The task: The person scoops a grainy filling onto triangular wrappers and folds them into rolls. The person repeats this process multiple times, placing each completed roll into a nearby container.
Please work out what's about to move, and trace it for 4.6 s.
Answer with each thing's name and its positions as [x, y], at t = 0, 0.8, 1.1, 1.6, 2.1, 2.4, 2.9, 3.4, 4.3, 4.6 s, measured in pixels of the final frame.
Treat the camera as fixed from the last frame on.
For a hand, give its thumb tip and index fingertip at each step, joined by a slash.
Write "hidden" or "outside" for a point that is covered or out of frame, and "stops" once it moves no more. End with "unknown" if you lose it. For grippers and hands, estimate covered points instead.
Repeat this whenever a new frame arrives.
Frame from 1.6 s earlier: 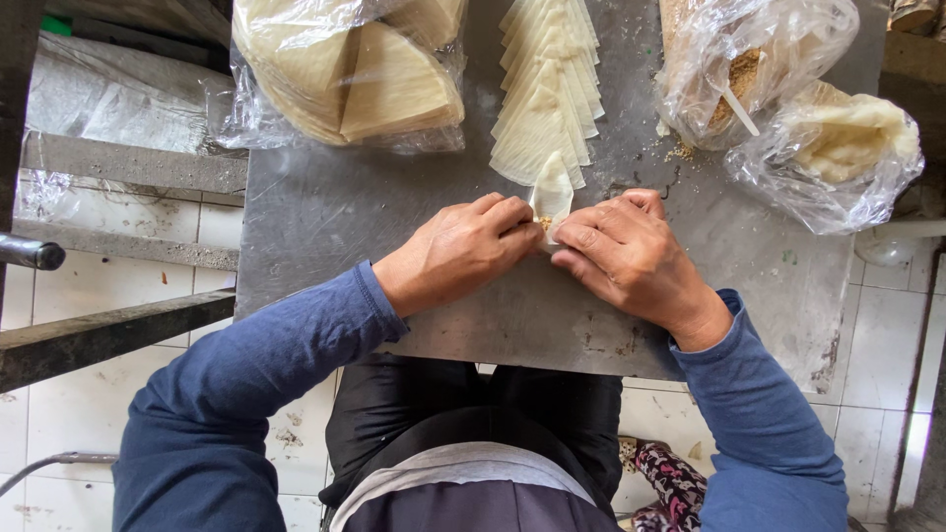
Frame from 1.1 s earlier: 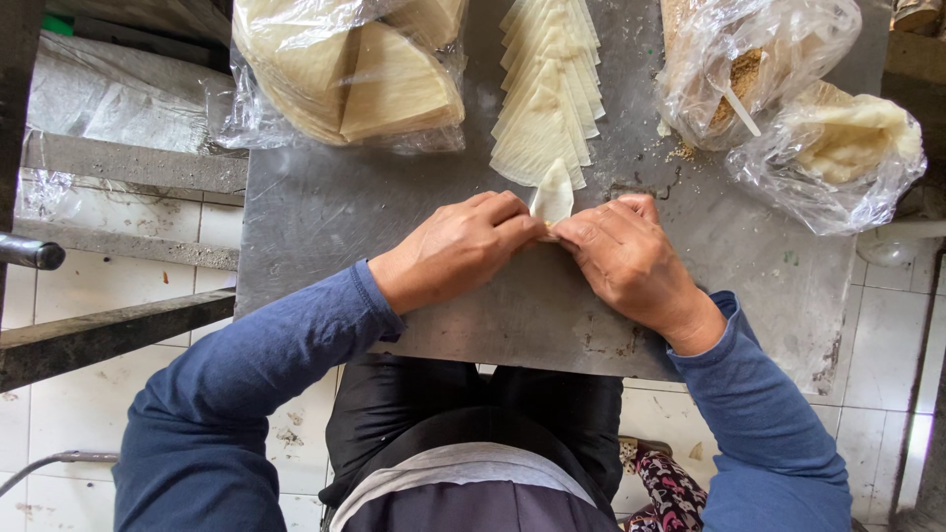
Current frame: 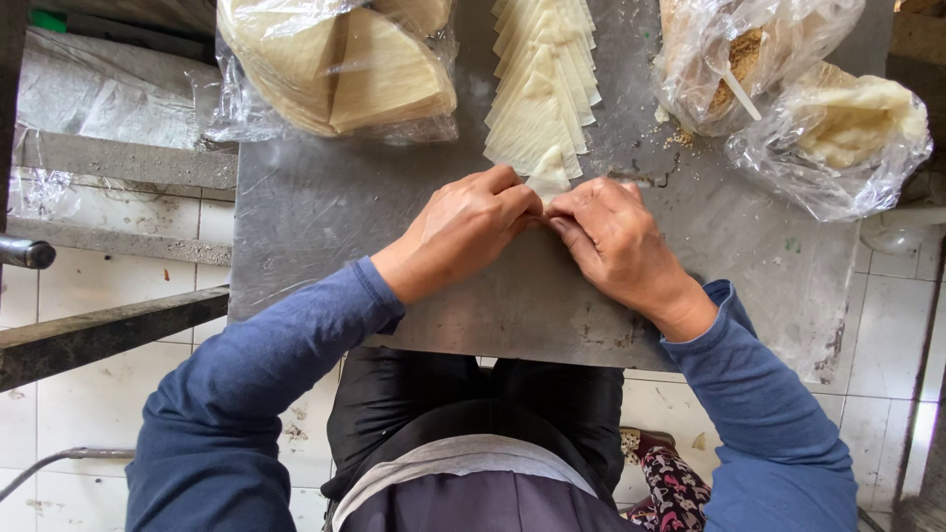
triangular pastry wrapper: [547, 189] [546, 187] [544, 186] [552, 184] [540, 228] [534, 207] [540, 190] [775, 255] hidden hidden
left hand: [532, 225]/[528, 214] [535, 202]/[526, 192] [528, 199]/[526, 188] [525, 202]/[531, 189] [514, 251]/[511, 242] [511, 198]/[510, 176] [500, 165]/[487, 154] [485, 158]/[472, 150] [491, 161]/[481, 155] [491, 149]/[477, 143]
right hand: [552, 227]/[556, 208] [552, 212]/[556, 197] [553, 209]/[556, 191] [553, 203]/[559, 185] [544, 264]/[544, 233] [516, 243]/[555, 167] [555, 223]/[560, 184] [772, 293]/[810, 290] [818, 373]/[829, 371] outside

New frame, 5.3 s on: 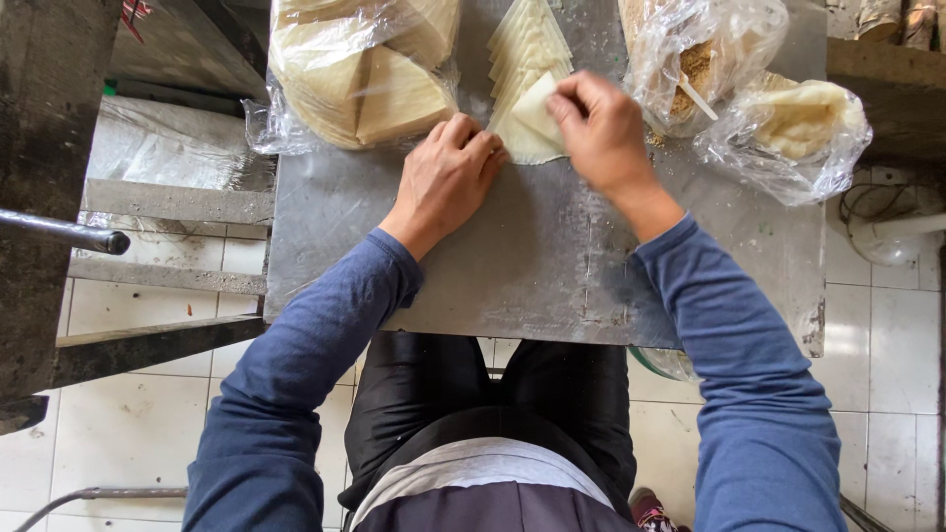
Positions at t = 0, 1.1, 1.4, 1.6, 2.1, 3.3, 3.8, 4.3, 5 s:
triangular pastry wrapper: [538, 118] [533, 187] [543, 193] [541, 192] [541, 193] [536, 194] [537, 194] stops
small white plastic spoon: [695, 96] [695, 96] [705, 98] [695, 92] [706, 75] [577, 185] [556, 195] [661, 137] [690, 112]
left hand: [502, 155]/[492, 146] [512, 195]/[505, 166] [518, 193]/[508, 167] [516, 201]/[509, 170] [512, 200]/[505, 174] [504, 199]/[498, 178] [503, 199]/[499, 177] [503, 199]/[499, 178] [515, 203]/[514, 182]
right hand: [552, 98]/[556, 100] [548, 218]/[550, 185] [706, 110]/[719, 104] [703, 111]/[709, 98] [719, 91]/[722, 89] [600, 188]/[598, 181] [578, 207]/[567, 197] [699, 156]/[695, 162] [584, 233]/[576, 211]

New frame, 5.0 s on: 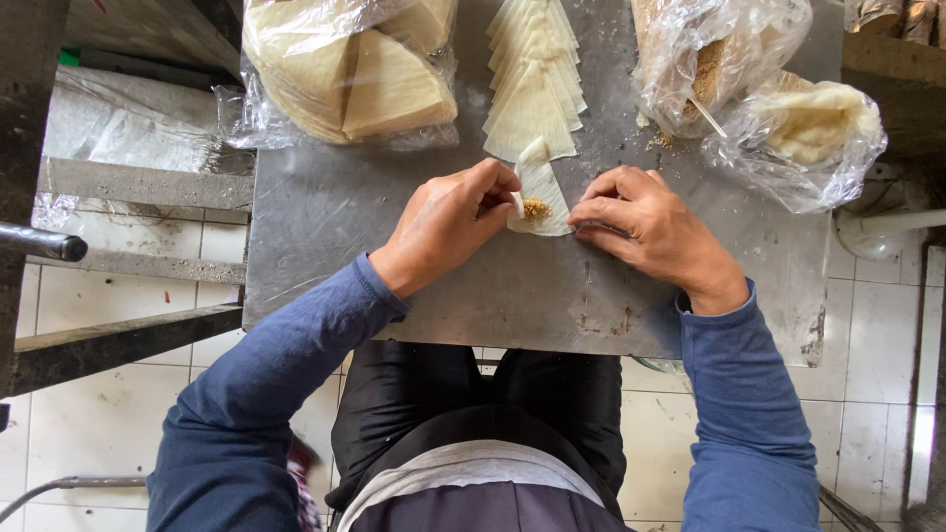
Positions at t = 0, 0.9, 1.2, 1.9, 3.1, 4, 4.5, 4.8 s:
triangular pastry wrapper: [540, 197] [536, 198] [536, 198] [533, 190] [532, 181] [534, 166] [530, 164] [529, 159]
left hand: [509, 208]/[509, 185] [514, 216]/[517, 195] [511, 215]/[516, 197] [510, 223]/[522, 205] [521, 221]/[518, 205] [517, 198]/[519, 183] [513, 191]/[512, 179] [515, 197]/[509, 181]
right hand: [581, 241]/[573, 217] [569, 221]/[551, 204] [565, 223]/[557, 214] [537, 225]/[541, 205] [538, 211]/[536, 202] [534, 205]/[536, 190] [529, 203]/[530, 189] [531, 192]/[533, 181]

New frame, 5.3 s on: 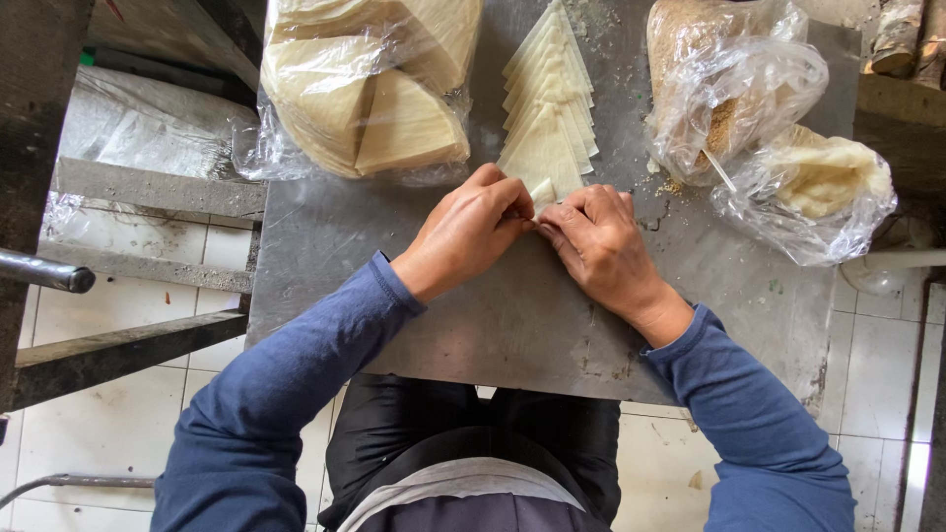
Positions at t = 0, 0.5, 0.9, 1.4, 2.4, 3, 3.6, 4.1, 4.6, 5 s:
triangular pastry wrapper: [541, 202] [541, 202] [541, 201] [537, 228] [541, 192] hidden hidden hidden hidden hidden
triangular pastry wrapper: [541, 154] [541, 154] [541, 154] [541, 154] [541, 154] [541, 154] [541, 154] [541, 160] [580, 111] [541, 193]
left hand: [523, 227]/[520, 211] [514, 215]/[521, 205] [526, 217]/[520, 209] [520, 232]/[509, 218] [504, 173]/[498, 167] [504, 189]/[489, 180] [509, 186]/[499, 181] [513, 180]/[500, 174] [505, 175]/[499, 168] [514, 186]/[507, 180]
right hand: [543, 230]/[545, 216] [544, 222]/[546, 210] [545, 221]/[547, 208] [533, 266]/[544, 225] [548, 201]/[555, 184] [836, 411]/[852, 420] [816, 408]/[833, 403] [549, 261]/[577, 219] [596, 102]/[594, 105] [537, 238]/[532, 221]

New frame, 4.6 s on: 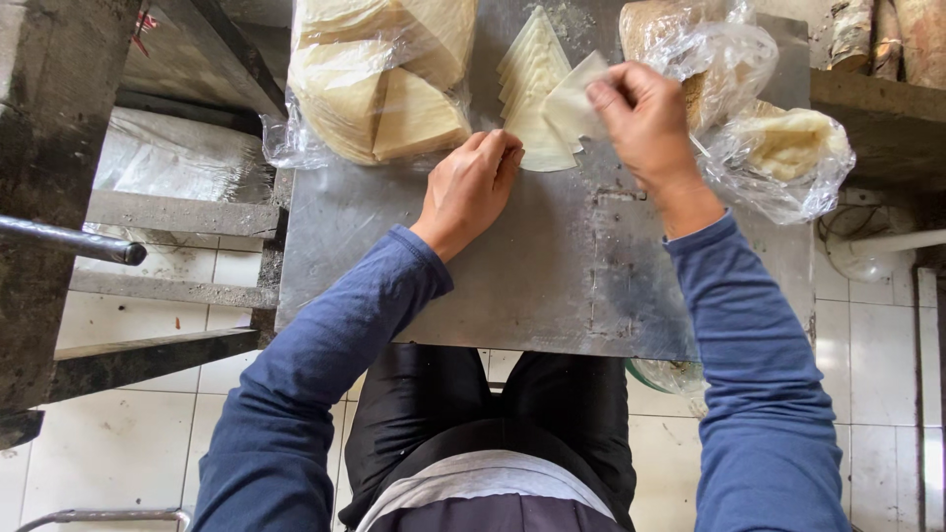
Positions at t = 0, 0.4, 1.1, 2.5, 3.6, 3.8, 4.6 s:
triangular pastry wrapper: [578, 100] [549, 173] [552, 192] stops
small white plastic spoon: [699, 145] [699, 145] [692, 124] [718, 124] [571, 195] [573, 194] [722, 121]
left hand: [518, 153]/[512, 149] [526, 163]/[519, 161] [527, 205]/[528, 169] [525, 204]/[519, 170] [520, 202]/[518, 174] [521, 201]/[517, 172] [523, 194]/[520, 173]
right hand: [593, 86]/[591, 90] [550, 207]/[544, 191] [692, 130]/[704, 111] [728, 123]/[725, 116] [590, 206]/[579, 195] [599, 209]/[586, 196] [737, 144]/[729, 138]

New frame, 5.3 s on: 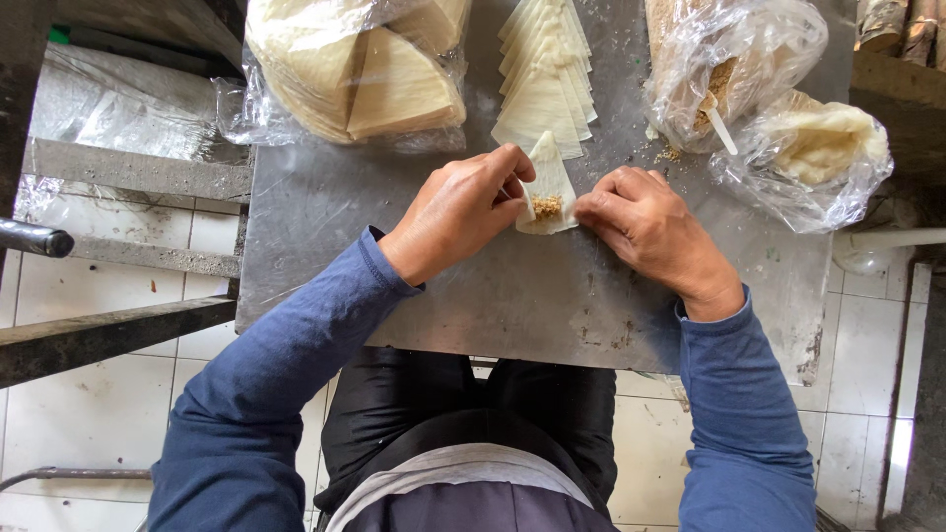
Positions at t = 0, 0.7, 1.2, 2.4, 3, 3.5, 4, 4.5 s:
left hand: [520, 206]/[519, 177] [520, 201]/[522, 178] [523, 202]/[525, 180] [525, 211]/[534, 189] [511, 232]/[526, 213] [534, 234]/[526, 208] [533, 196]/[527, 182] [526, 209]/[528, 194]
right hand: [583, 224]/[581, 209] [576, 225]/[579, 211] [578, 227]/[576, 212] [559, 215]/[561, 196] [552, 251]/[549, 212] [552, 217]/[550, 203] [556, 203]/[555, 186] [552, 207]/[553, 194]

